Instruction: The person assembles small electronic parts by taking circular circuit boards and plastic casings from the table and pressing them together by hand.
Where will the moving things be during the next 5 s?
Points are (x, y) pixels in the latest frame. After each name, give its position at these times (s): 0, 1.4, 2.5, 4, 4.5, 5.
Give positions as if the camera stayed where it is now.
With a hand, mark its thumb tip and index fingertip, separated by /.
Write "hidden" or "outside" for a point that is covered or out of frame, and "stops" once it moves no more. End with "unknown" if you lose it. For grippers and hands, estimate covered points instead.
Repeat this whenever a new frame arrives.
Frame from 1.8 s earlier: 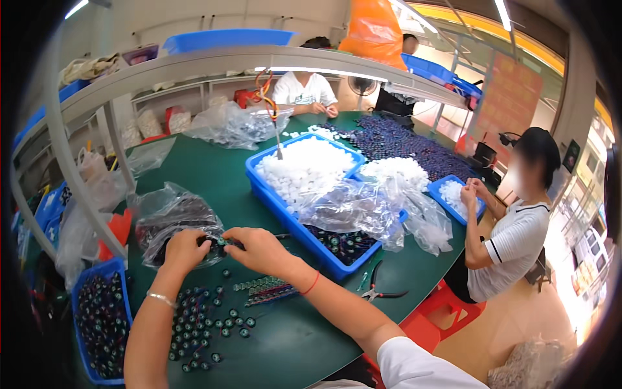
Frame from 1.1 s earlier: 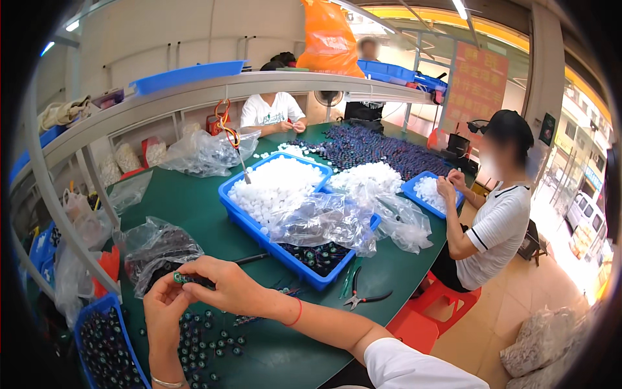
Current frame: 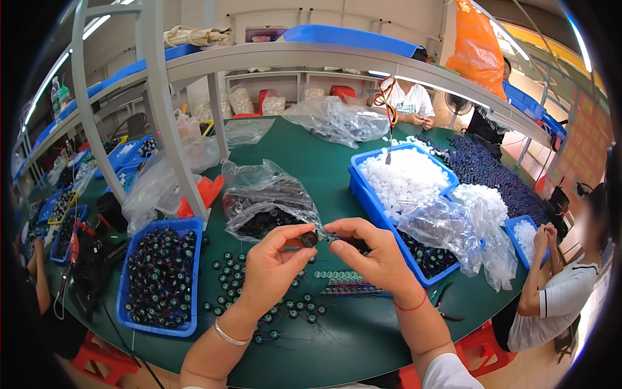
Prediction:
strip of green circuit boards with wires: (342, 240) (319, 246) (341, 234) (328, 238) (338, 243) (338, 247)
round black plastic casing: (309, 238) (304, 242) hidden (295, 262) stops
left hand: (310, 251)/(310, 225) (305, 244)/(306, 230) (296, 257)/(297, 253) (306, 237)/(308, 222) (303, 246)/(304, 226) (300, 242)/(317, 230)
right hand: (333, 247)/(325, 228) (318, 253)/(318, 241) (335, 236)/(337, 228) (317, 244)/(315, 232) (330, 245)/(323, 232) (329, 249)/(325, 236)

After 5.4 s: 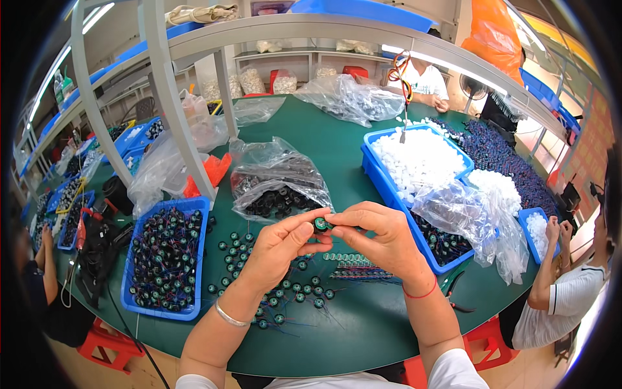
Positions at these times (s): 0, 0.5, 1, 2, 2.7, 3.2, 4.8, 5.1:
strip of green circuit boards with wires: (348, 229) (347, 229) (325, 227) (352, 215) (347, 217) (336, 221) (326, 229) (349, 214)
round black plastic casing: (321, 224) (318, 224) (310, 222) hidden (293, 242) stops
round black plastic casing: hidden hidden hidden hidden (302, 203) (307, 216) (308, 224) (319, 200)
left hand: (309, 223)/(327, 210) (307, 223)/(325, 211) (314, 222)/(316, 209) (292, 239)/(292, 235) (296, 211)/(298, 198) (307, 222)/(306, 197) (310, 226)/(311, 214) (323, 203)/(324, 191)
right hand: (340, 231)/(336, 219) (338, 234)/(334, 220) (329, 232)/(328, 221) (347, 217)/(350, 209) (339, 220)/(339, 209) (330, 228)/(324, 211) (327, 236)/(322, 221) (349, 216)/(350, 206)

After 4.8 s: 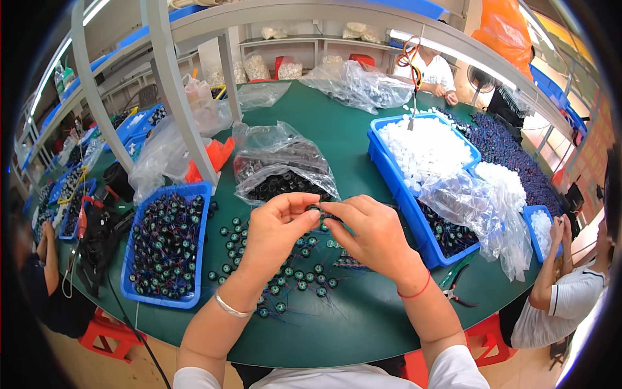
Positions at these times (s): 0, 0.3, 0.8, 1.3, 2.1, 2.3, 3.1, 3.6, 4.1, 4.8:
strip of green circuit boards with wires: (332, 215) (356, 200) (379, 187) (369, 189) (356, 211) (358, 212) (359, 214) (335, 215) (379, 191) (375, 193)
round black plastic casing: (314, 209) (325, 185) (333, 214) (339, 235) stops
round black plastic casing: hidden hidden hidden (331, 202) (328, 207) (329, 208) (333, 209) (320, 208) (336, 219) (351, 230)
left hand: (315, 212)/(317, 199) (329, 188)/(330, 176) (347, 228)/(347, 224) (324, 209)/(327, 204) (330, 220)/(332, 195) (329, 221)/(334, 196) (322, 214)/(332, 197) (323, 210)/(323, 194) (353, 213)/(353, 209) (276, 195)/(276, 191)
right hand: (333, 222)/(329, 206) (356, 202)/(358, 192) (375, 190)/(378, 178) (367, 192)/(367, 180) (348, 216)/(344, 202) (349, 215)/(345, 199) (349, 217)/(344, 202) (335, 223)/(336, 208) (372, 195)/(375, 182) (367, 197)/(369, 183)

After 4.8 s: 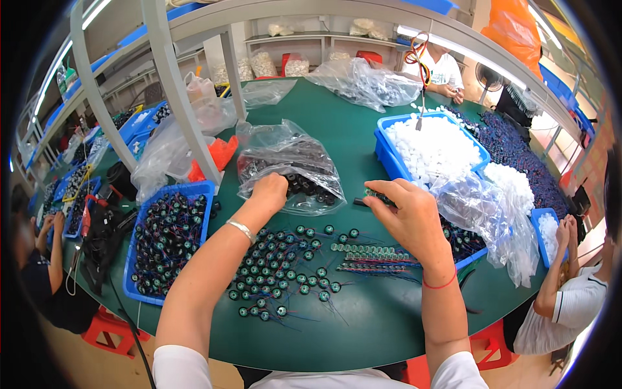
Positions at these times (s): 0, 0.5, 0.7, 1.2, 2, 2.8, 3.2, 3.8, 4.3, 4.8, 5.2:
strip of green circuit boards with wires: (379, 196) (367, 201) (364, 204) (357, 206) (354, 219) hidden hidden (403, 188) (398, 191) (383, 192) (379, 195)
round black plastic casing: hidden hidden hidden (315, 200) (322, 213) (322, 216) (331, 220) (340, 224) (345, 226) stops
left hand: (278, 195)/(278, 191) (278, 183)/(280, 182) (278, 192)/(278, 188) (310, 207)/(315, 189) (327, 226)/(323, 200) (296, 208)/(297, 190) (295, 198)/(295, 183) (350, 213)/(349, 207) (344, 222)/(344, 222) (290, 181)/(289, 179) (288, 196)/(285, 187)
right hand: (371, 200)/(373, 186) (360, 206)/(363, 193) (357, 209)/(358, 195) (347, 212)/(345, 196) (345, 222)/(337, 204) (321, 228)/(325, 215) (323, 222)/(328, 213) (394, 188)/(399, 178) (389, 190)/(394, 181) (377, 193)/(378, 184) (374, 196)/(375, 188)

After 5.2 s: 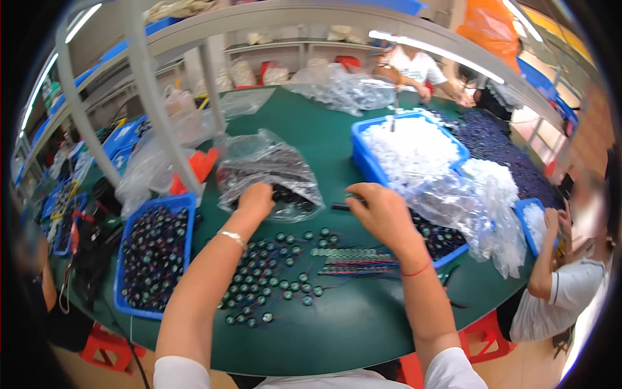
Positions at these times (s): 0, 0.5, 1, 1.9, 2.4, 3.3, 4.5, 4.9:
strip of green circuit boards with wires: (357, 198) (350, 203) (330, 216) (337, 218) (339, 222) (334, 231) (320, 226) (361, 209)
round black plastic casing: hidden (299, 198) (290, 217) (299, 217) (299, 221) (298, 231) (296, 225) (323, 227)
left hand: (271, 204)/(267, 196) (300, 209)/(294, 188) (306, 225)/(303, 201) (303, 225)/(311, 201) (301, 226)/(310, 205) (297, 236)/(307, 213) (304, 225)/(305, 208) (296, 201)/(298, 191)
right hand: (351, 200)/(352, 191) (336, 206)/(335, 191) (324, 221)/(317, 207) (327, 221)/(321, 206) (326, 225)/(320, 212) (324, 234)/(318, 219) (317, 235)/(316, 219) (345, 212)/(348, 199)

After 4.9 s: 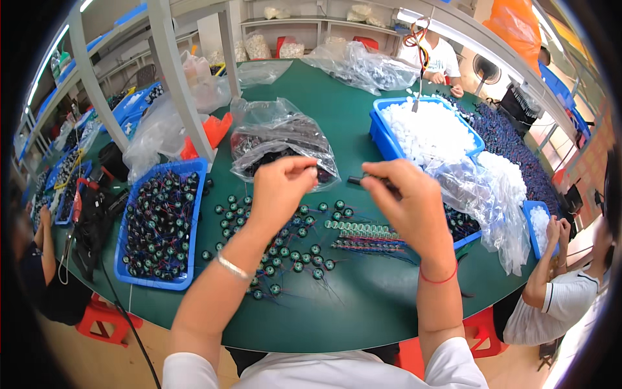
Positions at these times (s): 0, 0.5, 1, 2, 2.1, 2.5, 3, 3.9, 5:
strip of green circuit boards with wires: (383, 182) (394, 172) (399, 170) (349, 183) (351, 183) (361, 191) (352, 199) (418, 158) (359, 197)
round black plastic casing: (342, 198) (352, 203) (354, 208) stops
round black plastic casing: hidden hidden hidden (323, 178) (325, 179) (329, 186) (330, 190) hidden hidden
left hand: (313, 170)/(314, 161) (349, 201)/(349, 197) (318, 183)/(314, 181) (328, 191)/(324, 165) (326, 194)/(323, 167) (329, 202)/(331, 169) (329, 200)/(331, 176) (359, 187)/(357, 181) (342, 205)/(340, 203)
right hand: (367, 183)/(370, 171) (382, 168)/(383, 158) (384, 167)/(383, 156) (343, 191)/(338, 177) (345, 192)/(341, 175) (350, 196)/(345, 175) (347, 203)/(341, 186) (409, 162)/(411, 143) (359, 198)/(358, 193)

